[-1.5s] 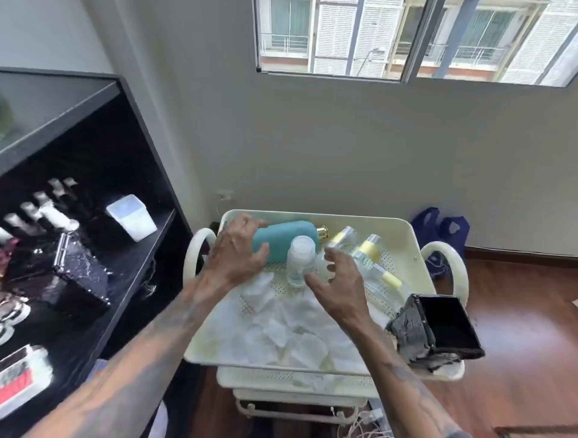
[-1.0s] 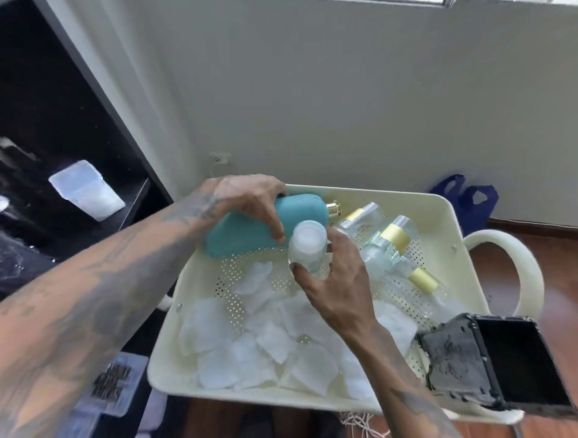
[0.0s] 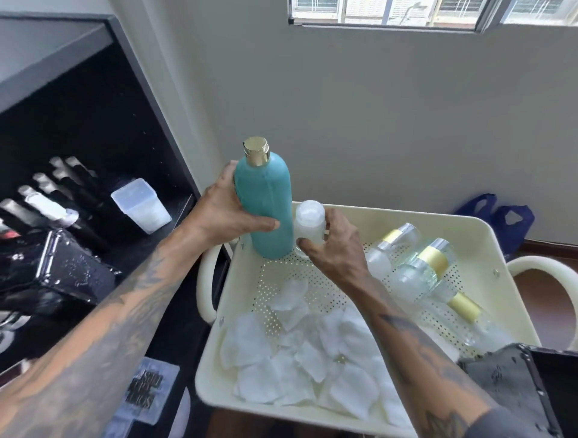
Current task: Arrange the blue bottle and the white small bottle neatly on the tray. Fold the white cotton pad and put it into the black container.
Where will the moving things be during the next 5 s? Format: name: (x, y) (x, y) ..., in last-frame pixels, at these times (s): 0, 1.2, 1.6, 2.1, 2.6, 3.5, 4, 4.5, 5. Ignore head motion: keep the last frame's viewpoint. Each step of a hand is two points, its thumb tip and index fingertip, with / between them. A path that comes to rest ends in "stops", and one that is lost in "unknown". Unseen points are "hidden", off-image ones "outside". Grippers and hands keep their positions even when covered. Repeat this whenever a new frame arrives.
small clear bottle with gold collar: (390, 247) (377, 242) (353, 230) (348, 225) (342, 226) stops
small greenish bottle with gold collar: (423, 269) (441, 258) (386, 236) (375, 229) stops
small clear bottle with gold collar: (468, 310) (468, 310) (468, 311) (468, 312) (468, 314) (420, 242) (409, 232) stops
left hand: (278, 223)/(258, 170) (374, 264)/(366, 230) (353, 233)/(358, 201) (355, 227)/(362, 189) (448, 310)/(484, 288) (350, 311)/(343, 288) (301, 325)/(297, 310) (346, 346)/(340, 330) (339, 349)/(333, 334)
right hand: (301, 238)/(315, 214) (391, 283)/(411, 241) (384, 219)/(399, 213) (380, 218)/(407, 198) (562, 286)/(532, 282) (431, 251)/(430, 223) (437, 211)/(445, 174) (360, 321)/(358, 316) (376, 322)/(374, 308)

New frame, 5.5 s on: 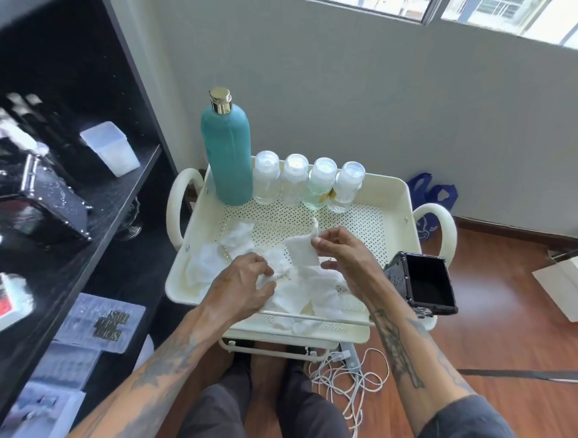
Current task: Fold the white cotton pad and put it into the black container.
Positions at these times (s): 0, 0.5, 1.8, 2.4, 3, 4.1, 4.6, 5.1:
black square container: (421, 284) (421, 284) (413, 295) (431, 292) (430, 309) (451, 311) stops
white cotton pad: (303, 248) (304, 256) hidden (422, 279) hidden hidden hidden hidden
white cotton pad: (273, 266) (275, 264) (267, 270) (278, 250) (442, 278) (412, 272) hidden hidden
white cotton pad: hidden hidden hidden (331, 296) hidden (324, 295) (341, 281) (426, 274)
white cotton pad: hidden hidden (293, 296) (293, 296) hidden (294, 294) (291, 280) (289, 268)
left hand: (274, 278)/(271, 271) (271, 272)/(270, 269) (276, 280)/(272, 264) (272, 238)/(273, 238) (452, 271)/(445, 262) (289, 298)/(287, 285) (288, 283)/(285, 276) (289, 282)/(288, 272)
right hand: (313, 240)/(319, 242) (317, 248)/(319, 243) (423, 278)/(411, 285) (442, 306)/(445, 264) (436, 302)/(442, 260) (337, 294)/(330, 286) (347, 269)/(351, 268) (433, 265)/(439, 261)

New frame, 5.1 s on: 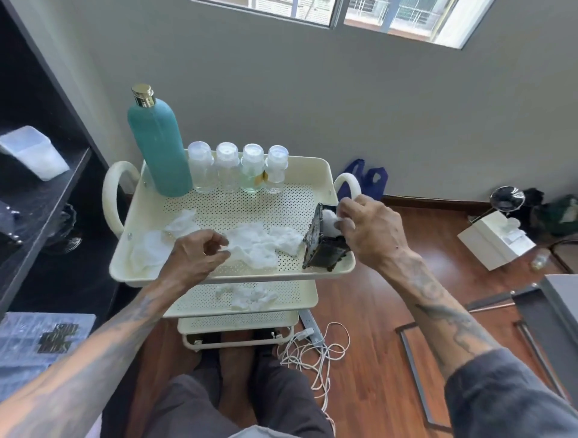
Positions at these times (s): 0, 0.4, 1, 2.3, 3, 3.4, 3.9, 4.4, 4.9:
black square container: (325, 238) (327, 237) (338, 241) (320, 236) (320, 236) (320, 236) (326, 233) stops
white cotton pad: (229, 244) (224, 245) (341, 220) (332, 230) hidden hidden hidden hidden hidden
white cotton pad: hidden hidden hidden (253, 254) (344, 186) (332, 225) (333, 228) hidden hidden
white cotton pad: hidden hidden hidden (222, 253) (226, 246) (221, 247) (224, 244) (335, 207) (302, 222)
left hand: (229, 254)/(226, 246) (219, 248)/(224, 239) (347, 208)/(351, 206) (217, 256)/(216, 254) (224, 248)/(225, 244) (223, 247)/(224, 246) (225, 247)/(224, 246) (326, 198)/(324, 195) (265, 244)/(256, 232)
right hand: (337, 215)/(342, 212) (344, 217)/(336, 209) (337, 246)/(350, 202) (260, 257)/(255, 239) (355, 188)/(352, 182) (337, 218)/(335, 221) (329, 237)/(340, 202) (342, 249)/(346, 205) (338, 249)/(345, 204)

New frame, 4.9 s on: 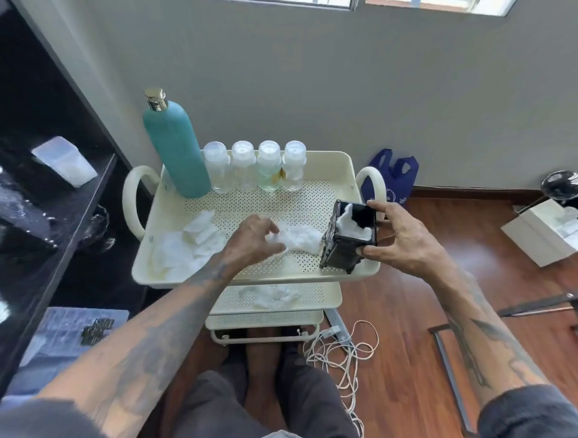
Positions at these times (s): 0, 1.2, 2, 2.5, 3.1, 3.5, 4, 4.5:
black square container: (349, 236) (315, 237) stops
white cotton pad: hidden hidden hidden hidden (235, 250) (235, 241) (238, 247) (281, 191)
white cotton pad: hidden (238, 253) (227, 242) (215, 241) (210, 232) (205, 231) (201, 233) (219, 212)
left hand: (284, 244)/(275, 232) (227, 254)/(227, 235) (215, 245)/(216, 224) (195, 240)/(201, 227) (190, 229)/(192, 216) (182, 227)/(185, 216) (178, 229)/(180, 218) (201, 208)/(199, 195)
right hand: (360, 251)/(367, 202) (255, 243)/(246, 225) (242, 263)/(243, 261) (235, 272)/(233, 239) (247, 244)/(254, 248) (248, 235)/(250, 228) (239, 229)/(251, 238) (299, 173)/(306, 176)

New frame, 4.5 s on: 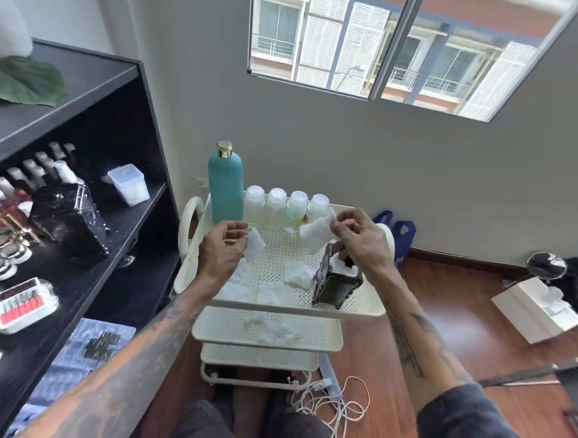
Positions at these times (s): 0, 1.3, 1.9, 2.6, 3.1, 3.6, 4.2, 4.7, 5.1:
white cotton pad: (317, 232) (340, 261) (343, 265) hidden hidden hidden hidden hidden hidden
white cotton pad: (253, 243) (240, 258) (273, 238) (342, 264) (339, 266) (342, 265) (342, 265) (342, 265) hidden
white cotton pad: (272, 293) (272, 293) (272, 293) (272, 293) (272, 293) (272, 293) (265, 277) (351, 241) (339, 264)
white cotton pad: hidden hidden hidden hidden hidden hidden (224, 279) (249, 263) (259, 283)
left hand: (245, 238)/(244, 226) (230, 254)/(234, 242) (266, 235)/(260, 220) (333, 258)/(342, 255) (315, 259)/(343, 260) (229, 294)/(232, 284) (202, 281)/(221, 273) (250, 260)/(252, 247) (259, 276)/(259, 271)
right hand: (332, 220)/(336, 223) (343, 249)/(345, 250) (365, 252)/(356, 236) (343, 285)/(354, 244) (346, 288)/(354, 241) (272, 276)/(266, 265) (269, 270)/(266, 266) (356, 234)/(360, 234) (336, 261)/(338, 267)

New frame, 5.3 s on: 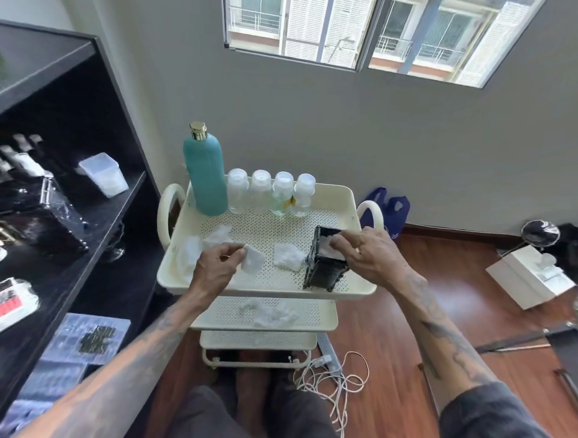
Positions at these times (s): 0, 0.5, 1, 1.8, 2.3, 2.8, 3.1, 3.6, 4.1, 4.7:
white cotton pad: (252, 260) (343, 250) (339, 251) (334, 252) (334, 252) (334, 252) hidden hidden hidden hidden
white cotton pad: (289, 256) hidden hidden hidden (263, 245) (259, 255) (258, 240) (329, 241) (335, 249) hidden
white cotton pad: hidden hidden hidden (221, 276) (225, 268) (228, 268) (231, 270) (231, 266) (291, 231) (336, 252)
left hand: (242, 250)/(245, 246) (341, 237)/(346, 238) (342, 257)/(326, 276) (212, 272)/(213, 268) (215, 260)/(219, 256) (219, 261)/(228, 262) (223, 268)/(228, 265) (230, 267)/(234, 266) (286, 224)/(290, 219) (332, 241)/(335, 233)
right hand: (334, 237)/(337, 252) (332, 275)/(342, 234) (331, 275)/(342, 233) (285, 259)/(279, 246) (279, 256)/(267, 238) (272, 261)/(265, 246) (267, 248)/(271, 219) (337, 243)/(333, 242) (340, 275)/(348, 221) (335, 274)/(344, 231)

